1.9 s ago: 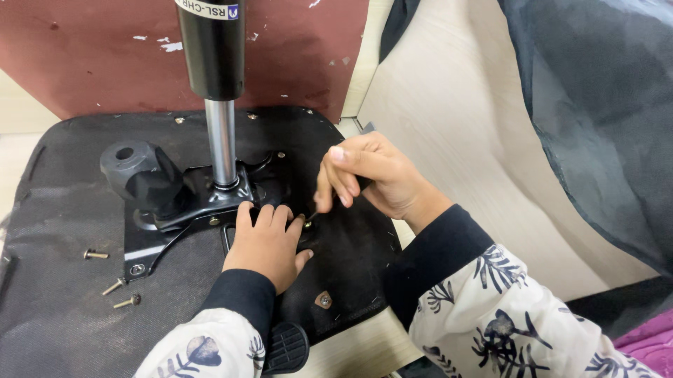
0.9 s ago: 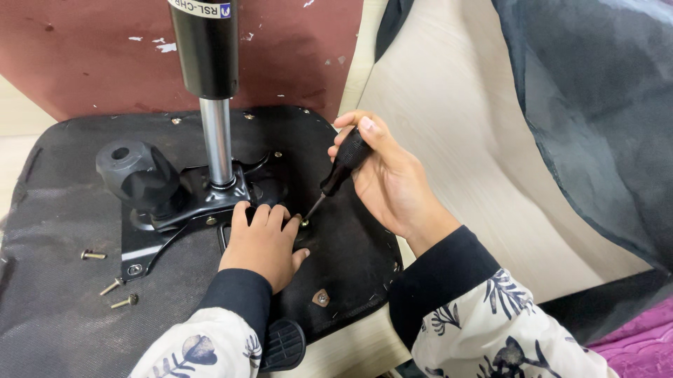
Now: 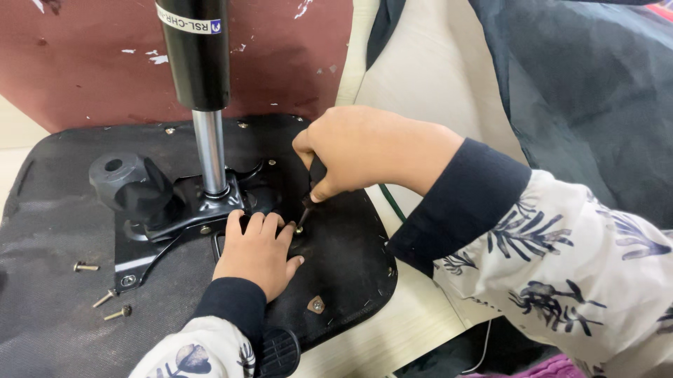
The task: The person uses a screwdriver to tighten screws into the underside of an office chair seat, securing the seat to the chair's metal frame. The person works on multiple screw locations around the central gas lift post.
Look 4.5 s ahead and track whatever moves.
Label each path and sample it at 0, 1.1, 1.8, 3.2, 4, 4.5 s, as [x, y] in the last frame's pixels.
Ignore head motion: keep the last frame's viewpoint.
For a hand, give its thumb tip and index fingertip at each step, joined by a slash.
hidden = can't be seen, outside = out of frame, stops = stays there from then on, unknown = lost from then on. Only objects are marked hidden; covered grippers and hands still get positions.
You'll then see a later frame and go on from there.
black-handled screwdriver: [313, 189] [321, 183] [318, 184] [321, 193] [322, 190] [331, 196]
right hand: [315, 200]/[322, 168] [327, 91]/[337, 133] [322, 146]/[311, 136] [321, 183]/[343, 178] [334, 204]/[323, 183] [319, 125]/[358, 166]

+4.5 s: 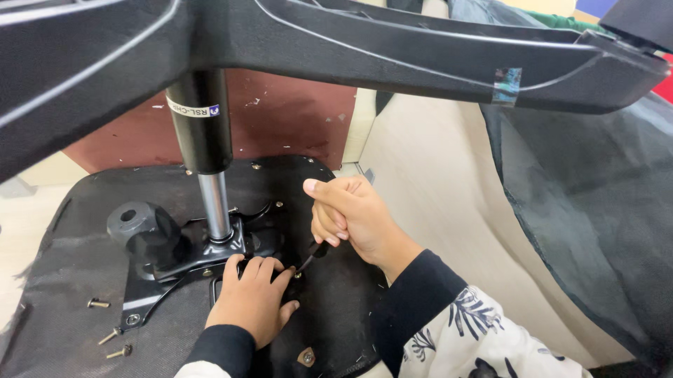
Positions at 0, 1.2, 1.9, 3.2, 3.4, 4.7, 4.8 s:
black-handled screwdriver: [321, 249] [322, 233] [326, 229] [318, 230] [316, 230] [315, 239] [313, 247]
left hand: [296, 304]/[291, 267] [295, 279]/[287, 268] stops
right hand: [314, 181]/[348, 222] [323, 225]/[315, 216] [316, 218]/[326, 203] [323, 206]/[308, 201] [304, 225]/[311, 206] [325, 247]/[323, 222] [322, 247]/[335, 224]

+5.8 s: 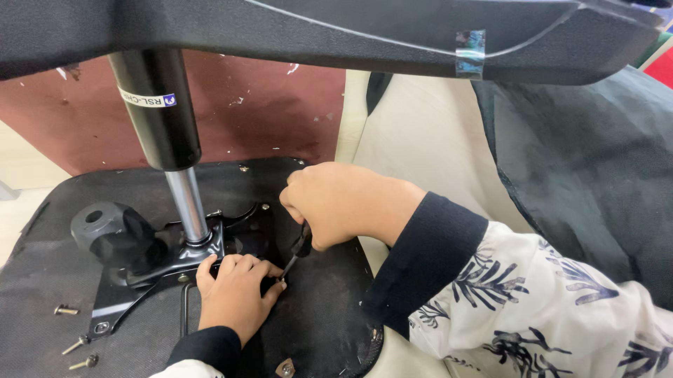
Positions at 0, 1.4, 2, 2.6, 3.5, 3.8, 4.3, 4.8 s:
black-handled screwdriver: [301, 246] [281, 259] [297, 241] [289, 239] [292, 247] [304, 260] [293, 258] [285, 275]
right hand: [321, 237]/[308, 220] [263, 179]/[288, 230] [294, 180]/[306, 192] [276, 225]/[279, 217] [307, 255]/[291, 219] [325, 273]/[303, 257] [301, 252]/[303, 239] [291, 277]/[294, 236]

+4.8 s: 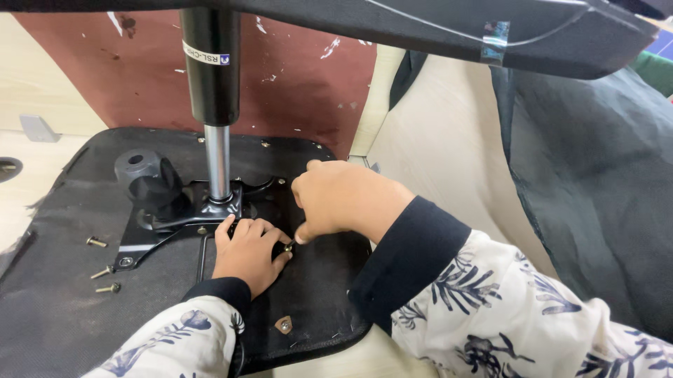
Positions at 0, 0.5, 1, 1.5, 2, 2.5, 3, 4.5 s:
black-handled screwdriver: [299, 238] [315, 223] [315, 229] [306, 230] [293, 233] [299, 228] [301, 228] [300, 218]
right hand: [304, 241]/[311, 206] [334, 224]/[336, 207] [323, 231]/[338, 222] [320, 237]/[333, 233] [309, 219]/[311, 217] [306, 228]/[333, 234] [318, 231]/[325, 218] [320, 218]/[316, 208]

